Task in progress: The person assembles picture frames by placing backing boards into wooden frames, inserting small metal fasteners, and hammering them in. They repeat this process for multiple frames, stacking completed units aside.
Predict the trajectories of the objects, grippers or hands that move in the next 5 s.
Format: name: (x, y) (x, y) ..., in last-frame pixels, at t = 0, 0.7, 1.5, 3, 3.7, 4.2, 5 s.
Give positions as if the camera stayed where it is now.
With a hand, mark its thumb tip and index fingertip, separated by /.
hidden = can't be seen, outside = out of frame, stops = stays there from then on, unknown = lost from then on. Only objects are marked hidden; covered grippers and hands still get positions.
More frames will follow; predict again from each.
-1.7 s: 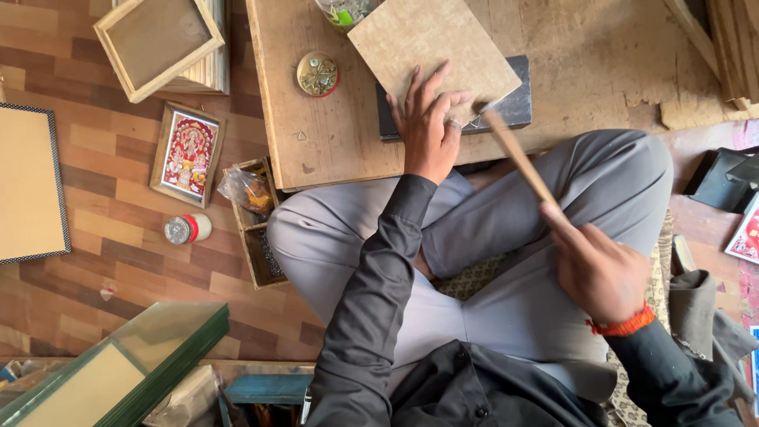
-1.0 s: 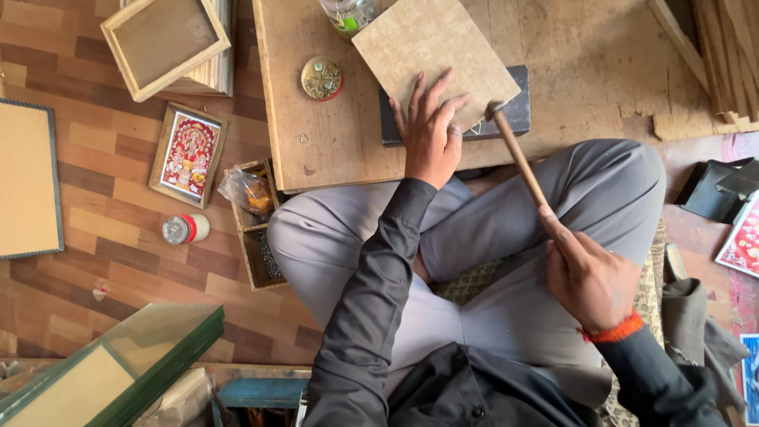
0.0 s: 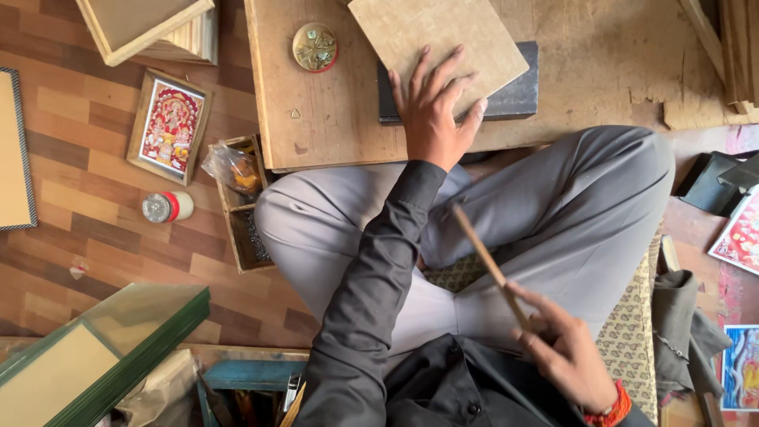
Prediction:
hammer with wooden handle: (489, 263) (530, 225) (541, 195) (453, 279) stops
wooden frame with mottled tan backing: (438, 42) (441, 49) (473, 61) (587, 105) (550, 224) outside outside
wooden frame with speckled pale green backing: (142, 12) (142, 12) (142, 12) (142, 12) (142, 12) (142, 12) outside
left hand: (480, 102)/(474, 78) (452, 123)/(481, 83) (512, 130)/(535, 70) (508, 108)/(520, 67) (504, 151)/(509, 73) (309, 82)/(294, 48) (176, 47)/(161, 19)
right hand: (518, 333)/(514, 281) (524, 307)/(543, 262) (522, 253)/(552, 217) (611, 264)/(688, 224) (668, 202)/(682, 161) outside (375, 78)/(371, 64)

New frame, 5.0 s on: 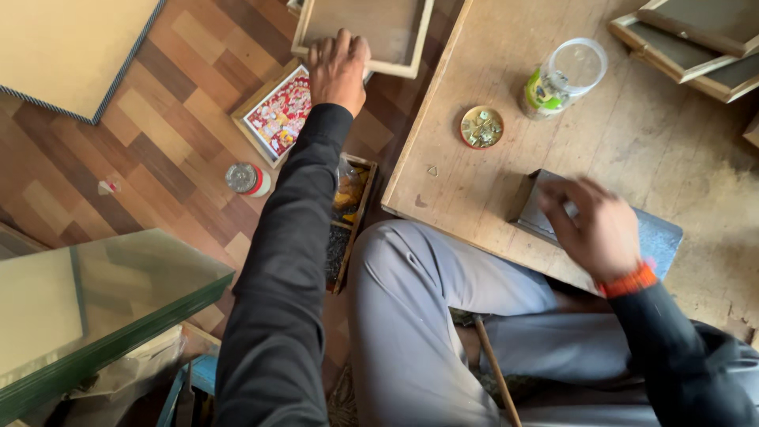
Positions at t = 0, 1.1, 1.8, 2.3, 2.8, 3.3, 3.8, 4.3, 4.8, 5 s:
wooden frame with speckled pale green backing: (364, 24) (497, 267) (518, 317) (545, 307) stops
small triangular metal hanger: hidden hidden (612, 303) (571, 370) (542, 363) (530, 363) (528, 364) hidden hidden hidden
left hand: (351, 68)/(357, 43) (434, 248)/(439, 244) (552, 344)/(547, 303) (559, 372)/(560, 355) (512, 349)/(512, 337) (498, 346)/(494, 327) (499, 340)/(491, 329) (504, 346)/(504, 336) (487, 337)/(497, 331) (486, 335)/(497, 336)
right hand: (545, 203)/(544, 189) (604, 208)/(606, 199) (627, 309)/(620, 301) (607, 397)/(601, 386) (606, 411)/(598, 402) (610, 426)/(603, 417) (606, 426)/(598, 417) outside/(609, 419) outside/(597, 425) outside/(591, 426)

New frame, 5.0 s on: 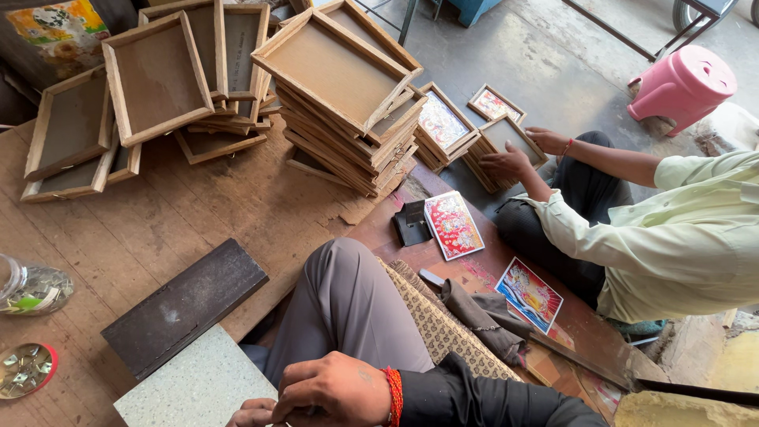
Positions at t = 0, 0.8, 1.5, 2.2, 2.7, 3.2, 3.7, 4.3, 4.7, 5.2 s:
left hand: (269, 420)/(278, 404) (277, 413)/(283, 400) (284, 417)/(286, 403) (286, 421)/(285, 409) (288, 425)/(279, 419) outside/(274, 426) outside outside/(281, 426) outside outside
right hand: (291, 423)/(285, 422) (288, 423)/(279, 422) (291, 410)/(270, 406) (292, 417)/(289, 404) (296, 416)/(289, 400) (290, 414)/(290, 390) (308, 409)/(298, 393) (305, 395)/(316, 366) (304, 409)/(312, 384) (308, 402)/(320, 376)

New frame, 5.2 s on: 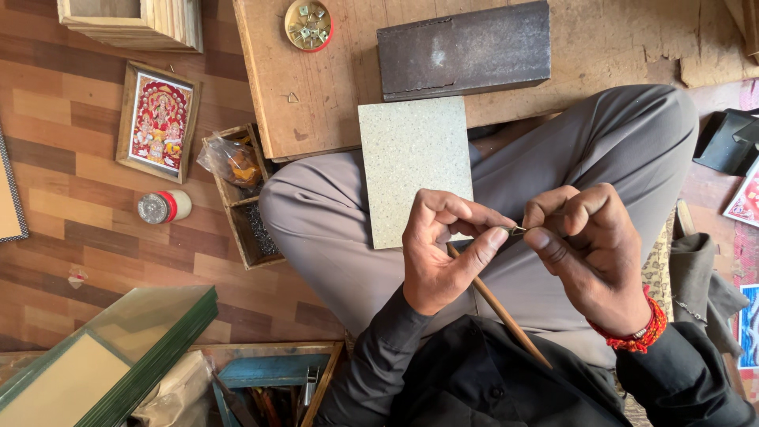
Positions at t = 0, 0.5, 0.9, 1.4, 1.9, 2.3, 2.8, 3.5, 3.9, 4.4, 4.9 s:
wooden frame with speckled pale green backing: (416, 170) (416, 170) (416, 170) (421, 174) (414, 168) (412, 125) (397, 99) (405, 104) (414, 83) (451, 44) (461, 7)
small triangular metal hanger: (516, 230) (512, 233) (497, 250) (568, 222) (559, 200) (426, 130) (421, 115) (414, 96) (414, 55) (459, 43) (477, 58)
left hand: (497, 230)/(464, 214) (495, 227)/(459, 237) (463, 266)/(449, 260) (415, 253)/(417, 231) (407, 227)/(413, 212) (403, 142)/(408, 129) (400, 102)/(410, 97) (261, 183)/(265, 175) (279, 223)/(277, 217) (263, 217)/(260, 219) (324, 136)/(322, 123)
right hand: (536, 237)/(574, 227) (501, 244)/(510, 213) (491, 250)/(493, 244) (552, 220)/(553, 219) (537, 198)/(544, 196) (435, 127)/(439, 124) (407, 99)/(408, 84) (460, 103)/(421, 89) (491, 85)/(411, 54) (513, 42)/(504, 10) (524, 77)/(501, 70)

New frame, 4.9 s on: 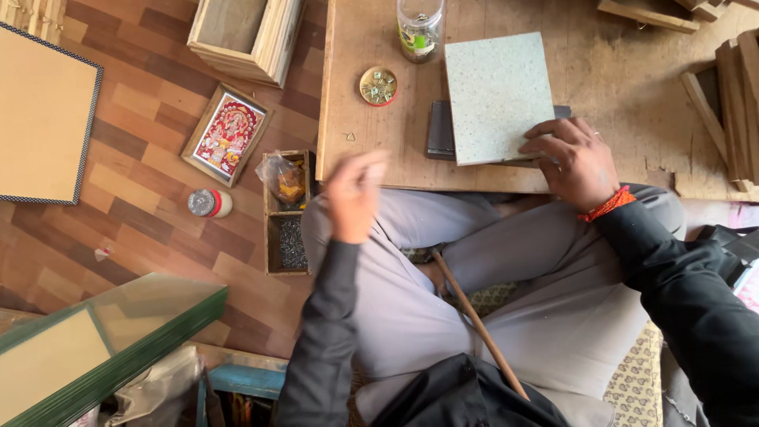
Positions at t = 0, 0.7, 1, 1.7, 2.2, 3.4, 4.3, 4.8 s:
hammer with wooden handle: (476, 319) (492, 298) (575, 240) (563, 200) (604, 205) (495, 301) stops
wooden frame with speckled pale green backing: (500, 98) (508, 78) (505, 83) (504, 82) (500, 90) (563, 108) outside outside
small triangular metal hanger: (510, 134) (516, 148) (514, 149) (514, 149) (514, 153) hidden hidden hidden
left hand: (373, 170)/(374, 160) (508, 130)/(502, 130) (514, 143)/(510, 139) (515, 144)/(508, 139) (492, 144)/(512, 118) (522, 153)/(538, 144) outside (622, 95)/(626, 82)
right hand: (544, 159)/(526, 150) (496, 337)/(491, 284) (574, 307)/(592, 269) (577, 271)/(587, 235) (593, 269)/(619, 244) (542, 345)/(539, 326) (588, 305)/(590, 295) (586, 303)/(589, 289)

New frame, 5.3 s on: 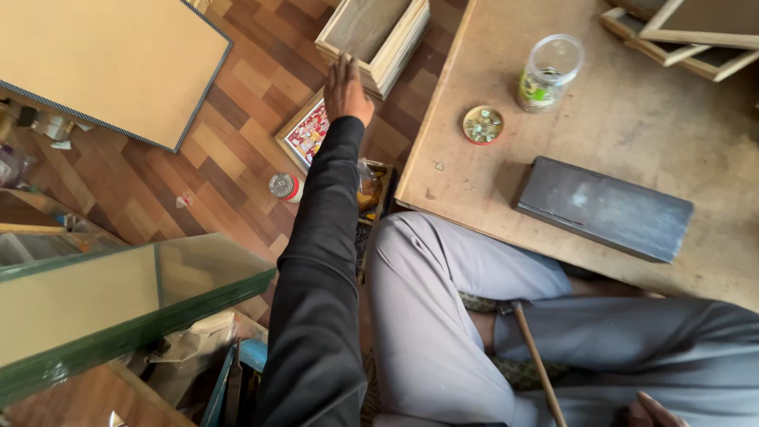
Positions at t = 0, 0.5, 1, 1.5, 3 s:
wooden frame with plain cream backing: (370, 26) (363, 51) (352, 104) (383, 202) (518, 247)
small triangular metal hanger: hidden hidden hidden (504, 127) (545, 241)
left hand: (367, 89)/(354, 47) (378, 81)/(372, 66) (301, 165)/(309, 160) (336, 230)/(347, 228) (500, 230)/(500, 225)
right hand: (628, 384)/(634, 378) (541, 200)/(544, 185) (490, 129)/(494, 122) (517, 123)/(504, 119) (552, 246)/(560, 239)

